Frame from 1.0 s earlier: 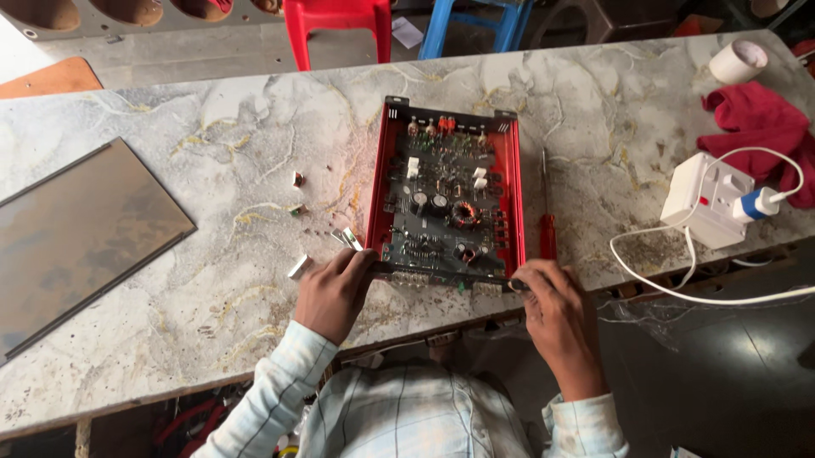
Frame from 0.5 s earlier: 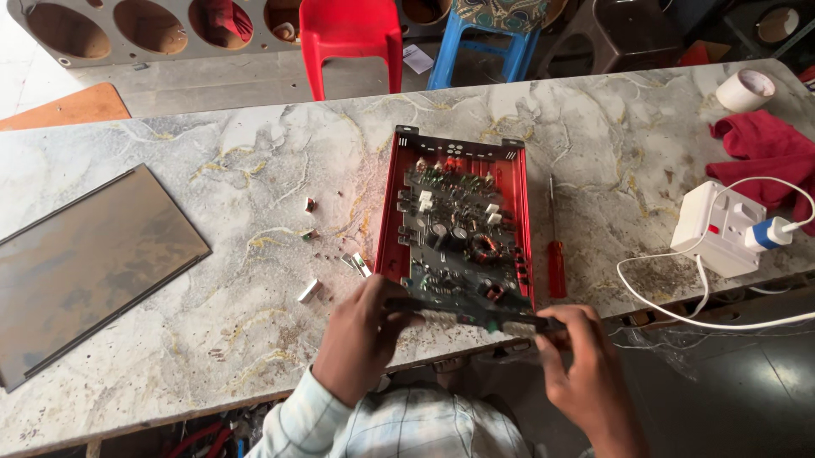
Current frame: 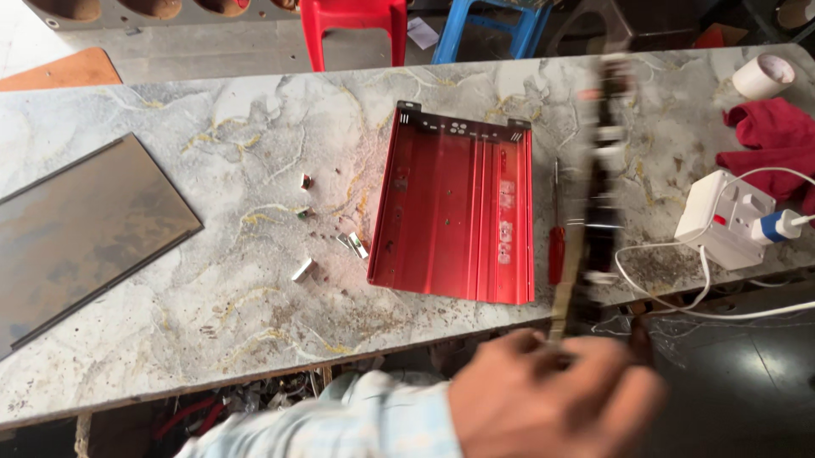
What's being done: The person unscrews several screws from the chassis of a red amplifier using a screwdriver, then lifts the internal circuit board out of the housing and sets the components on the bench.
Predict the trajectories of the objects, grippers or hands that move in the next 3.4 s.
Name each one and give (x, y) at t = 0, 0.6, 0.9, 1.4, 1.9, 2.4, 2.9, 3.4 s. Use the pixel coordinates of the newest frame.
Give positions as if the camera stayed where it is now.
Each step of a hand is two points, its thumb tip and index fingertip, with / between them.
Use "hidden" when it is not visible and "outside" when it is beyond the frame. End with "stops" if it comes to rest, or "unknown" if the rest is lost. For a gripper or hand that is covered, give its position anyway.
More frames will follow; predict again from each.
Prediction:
green amplifier circuit board: (599, 204) (634, 231) (545, 243) (458, 256) (464, 260) (451, 227) (461, 217) (468, 215)
left hand: (614, 409)/(611, 385) (660, 425)/(645, 421) (412, 262)/(404, 240) (369, 266)/(361, 232) (372, 242)/(372, 225) (385, 164)/(382, 179) (337, 237)/(334, 249) (330, 307)/(322, 312)
right hand: (551, 362)/(597, 345) (631, 367)/(655, 337) (613, 387)/(601, 332) (579, 362)/(549, 319) (560, 374)/(534, 328) (481, 334)/(463, 327) (472, 288)/(454, 289) (484, 328)/(472, 364)

